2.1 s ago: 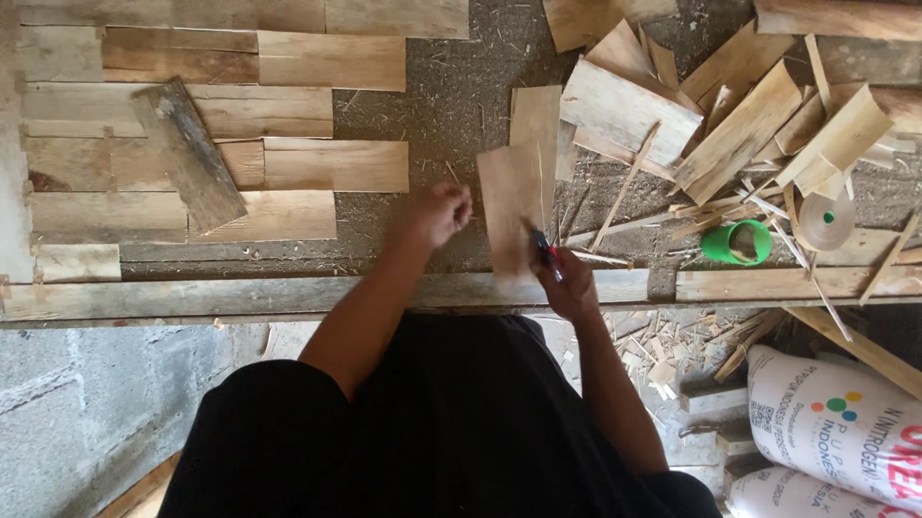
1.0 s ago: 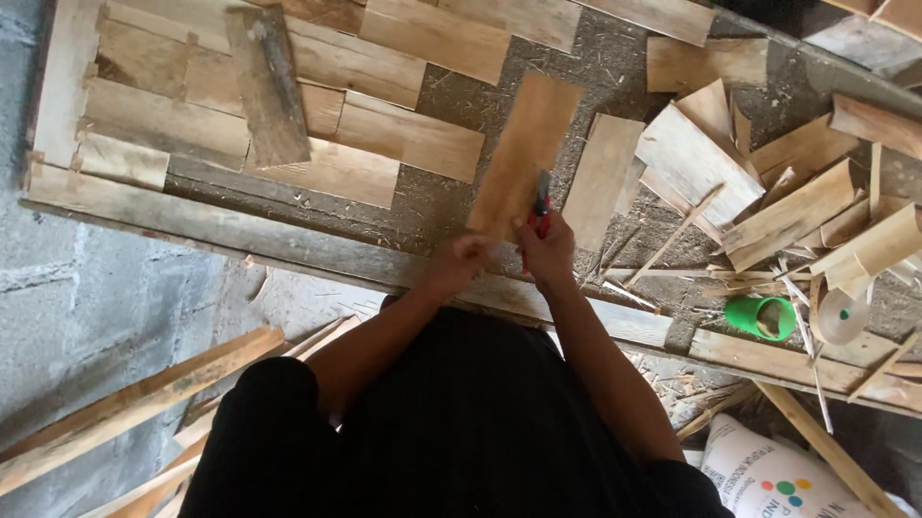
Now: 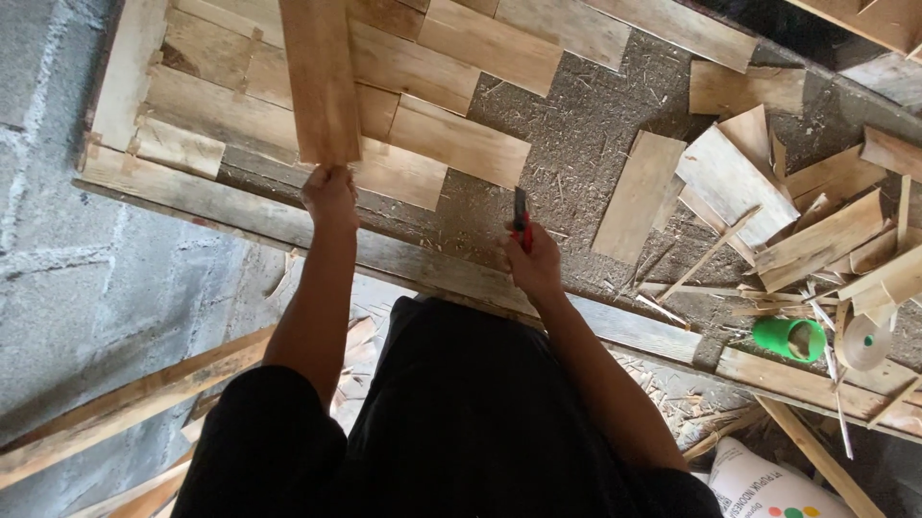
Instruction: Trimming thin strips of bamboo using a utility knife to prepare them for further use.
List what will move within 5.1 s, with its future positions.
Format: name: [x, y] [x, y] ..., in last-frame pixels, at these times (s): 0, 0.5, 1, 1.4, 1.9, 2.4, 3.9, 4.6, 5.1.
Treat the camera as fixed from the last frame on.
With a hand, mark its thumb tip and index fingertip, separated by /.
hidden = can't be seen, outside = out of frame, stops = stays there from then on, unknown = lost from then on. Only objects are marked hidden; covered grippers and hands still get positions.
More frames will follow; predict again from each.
red utility knife: [521, 224] [534, 246] [555, 267] [686, 285] [807, 243] [883, 258] [645, 250] [707, 281] [699, 306]
tan rectangular bamboo strip: [638, 197] [638, 197] [638, 197] [638, 197] [638, 197] [638, 197] [654, 216] [683, 237] [670, 260]
pale grey-streaked bamboo strip: [736, 184] [736, 184] [736, 184] [736, 184] [738, 218] [790, 204] [579, 192] [600, 211] [609, 218]
left hand: [345, 165]/[347, 167] [387, 192]/[386, 202] [528, 259]/[528, 267] [585, 314]/[588, 288] [576, 331]/[598, 288] [574, 324]/[584, 282] [545, 244]/[543, 237] [542, 192]/[554, 189] [650, 146]/[678, 144]
right hand: [505, 239]/[508, 228] [516, 261]/[520, 257] [534, 272]/[535, 269] [666, 285]/[668, 291] [802, 253]/[810, 237] [852, 266]/[856, 264] [617, 265]/[672, 247] [685, 280]/[690, 291] [679, 302]/[681, 309]

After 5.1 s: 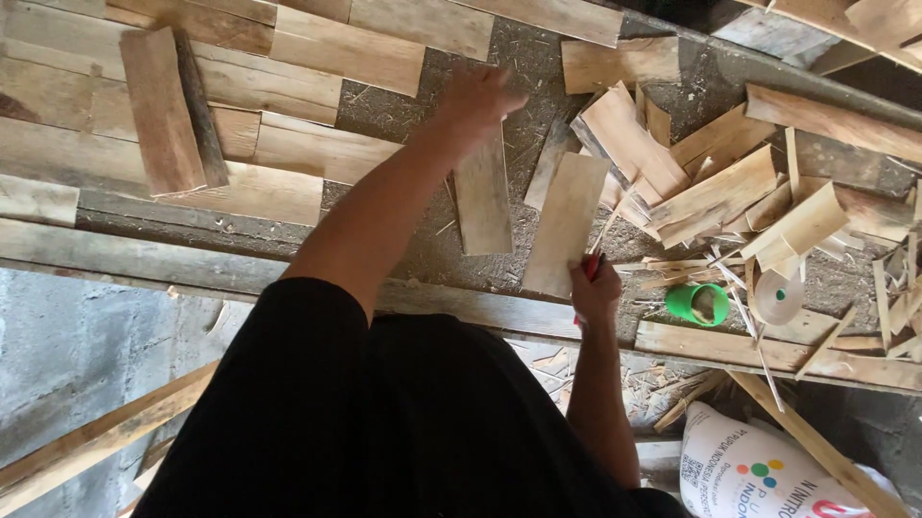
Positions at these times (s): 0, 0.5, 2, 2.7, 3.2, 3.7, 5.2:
red utility knife: [592, 265] [558, 228] [513, 198] [510, 192] stops
tan rectangular bamboo strip: [565, 224] [531, 189] [484, 169] stops
left hand: [499, 112]/[523, 105] [455, 218]/[456, 217] [446, 193]/[448, 193] [449, 189]/[451, 181] [450, 188]/[452, 182] [447, 185]/[449, 174] [448, 195]/[461, 164]
right hand: [572, 264]/[577, 270] [538, 228]/[547, 231] [493, 203]/[502, 204] stops

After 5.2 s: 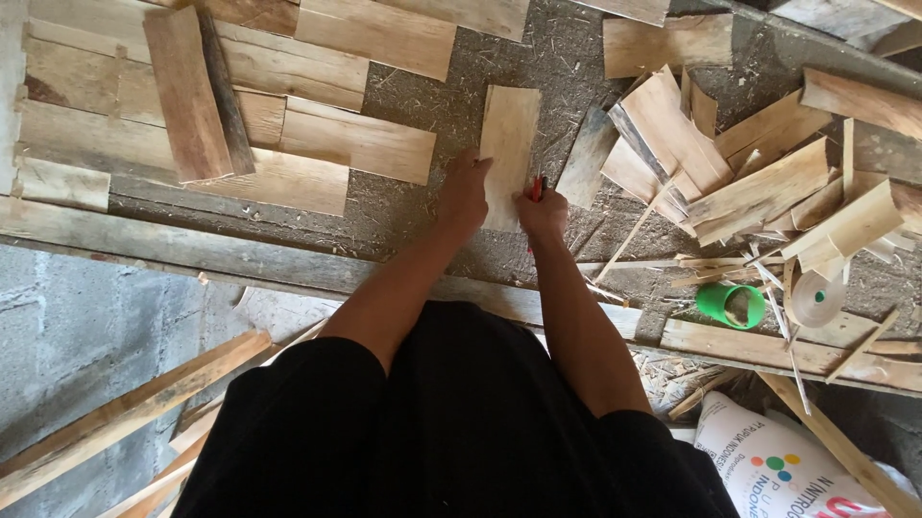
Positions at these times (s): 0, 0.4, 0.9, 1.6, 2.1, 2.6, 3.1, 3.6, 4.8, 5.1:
red utility knife: [537, 190] [537, 190] [554, 203] [548, 204] [537, 130] [532, 124] [531, 120] [529, 130] [531, 144] [530, 151]
left hand: [472, 192]/[488, 159] [476, 190]/[496, 164] [490, 183]/[505, 162] [489, 186]/[514, 161] [495, 186]/[512, 161] [499, 183]/[512, 149] [507, 181]/[513, 155] [502, 184]/[515, 158] [501, 179]/[517, 153] [508, 174]/[517, 155]
right hand: [516, 197]/[524, 202] [517, 198]/[524, 201] [539, 201]/[544, 206] [528, 205]/[540, 210] [542, 135]/[546, 112] [520, 147]/[541, 119] [516, 151]/[538, 115] [512, 154]/[531, 122] [538, 161]/[530, 139] [536, 166]/[534, 139]

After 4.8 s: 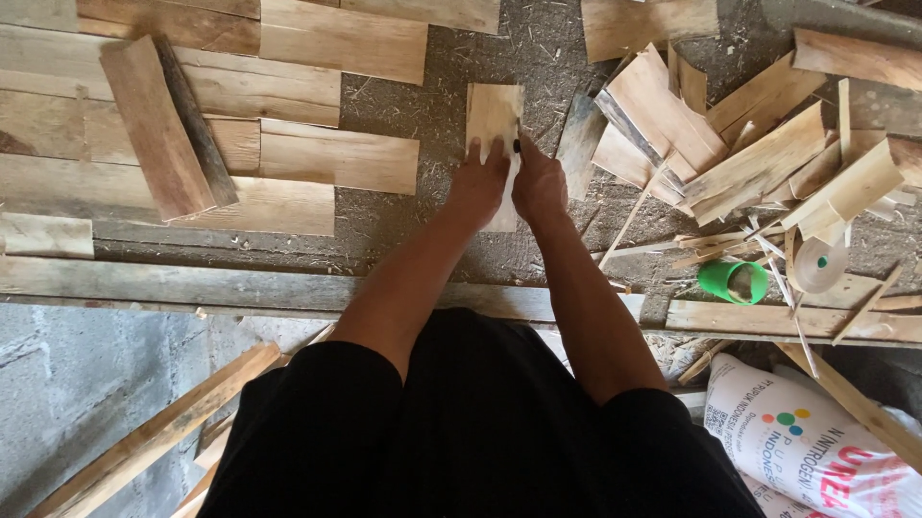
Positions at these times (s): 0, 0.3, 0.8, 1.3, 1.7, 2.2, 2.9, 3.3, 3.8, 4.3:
red utility knife: [517, 145] [517, 153] [517, 168] [520, 186] [522, 197] [520, 211] [521, 223] [519, 233] [528, 251] [531, 109]
tan rectangular bamboo strip: [491, 152] [491, 153] [493, 150] [495, 146] [498, 145] stops
left hand: [490, 181]/[504, 152] [497, 176]/[505, 155] [501, 173]/[505, 153] [488, 195]/[513, 145] [501, 211]/[513, 145] [506, 207]/[513, 145] [496, 181]/[516, 139] [510, 209]/[516, 137] stops
right hand: [526, 163]/[516, 141] [525, 168]/[520, 140] [529, 187]/[522, 153] [529, 206]/[523, 177] [535, 225]/[527, 188] [528, 229]/[525, 198] [530, 246]/[527, 213] [528, 264]/[529, 224] [542, 275]/[531, 242] [526, 135]/[537, 100]

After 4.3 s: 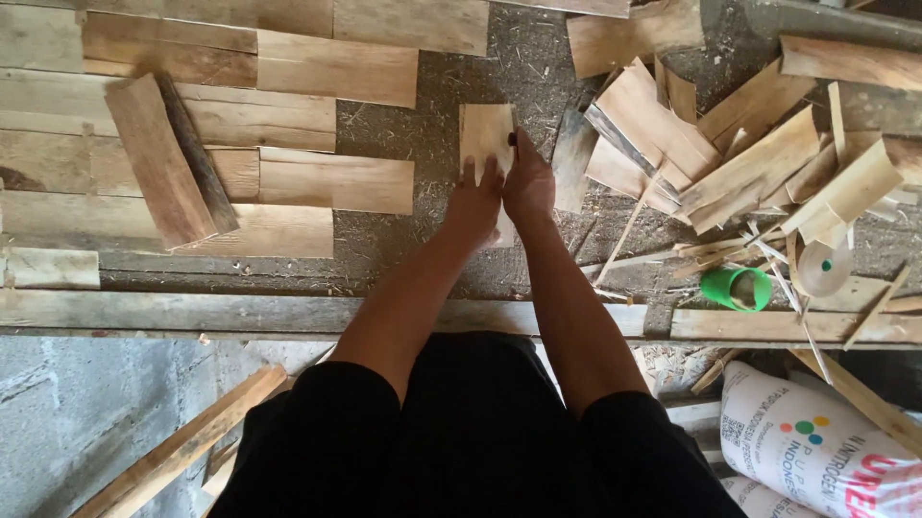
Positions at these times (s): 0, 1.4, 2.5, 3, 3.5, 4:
red utility knife: [513, 140] [510, 154] [510, 201] [509, 248] [519, 272] [513, 135]
right hand: [509, 165]/[518, 131] [523, 174]/[512, 138] [524, 220]/[512, 189] [517, 272]/[511, 238] [530, 292]/[516, 270] [519, 149]/[516, 125]

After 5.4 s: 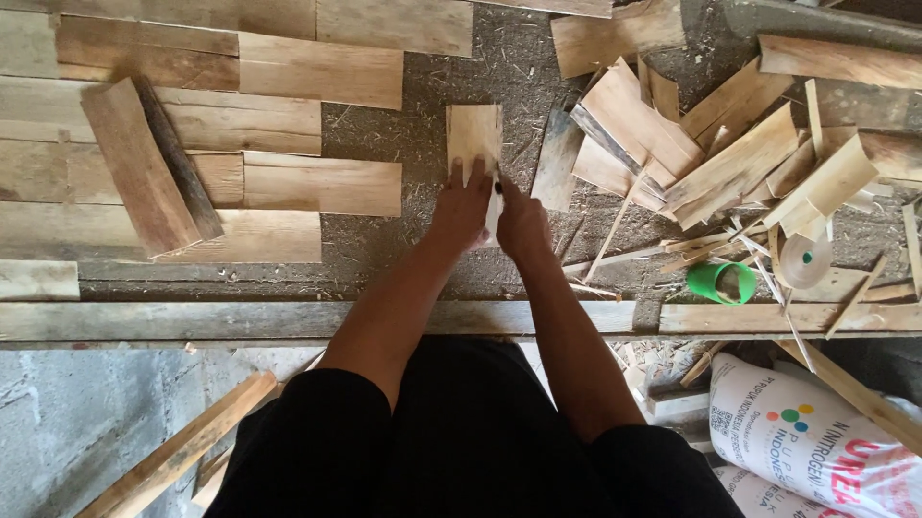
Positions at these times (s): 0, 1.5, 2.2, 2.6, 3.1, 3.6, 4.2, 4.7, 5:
red utility knife: [498, 186] [531, 218] [515, 276] [532, 259] [528, 239] [550, 216] [820, 262] [792, 223] [727, 231]
tan rectangular bamboo strip: [474, 171] [479, 170] [512, 183] [503, 211] [464, 205] stops
pale grey-streaked bamboo strip: hidden hidden [464, 172] [222, 171] [146, 178] stops
left hand: [484, 237]/[489, 166] [478, 238]/[469, 208] [443, 245]/[440, 236] [228, 246]/[238, 242] [193, 235]/[174, 240] [381, 284]/[374, 274] [466, 291]/[446, 251] [492, 281]/[483, 238] [495, 294]/[488, 242]
right hand: [511, 202]/[499, 174] [490, 251]/[513, 221] [515, 257]/[518, 254] [522, 270]/[526, 269] [517, 261]/[519, 256] [532, 240]/[534, 228] [796, 259]/[781, 264] [735, 226]/[746, 231] [677, 219]/[702, 224]

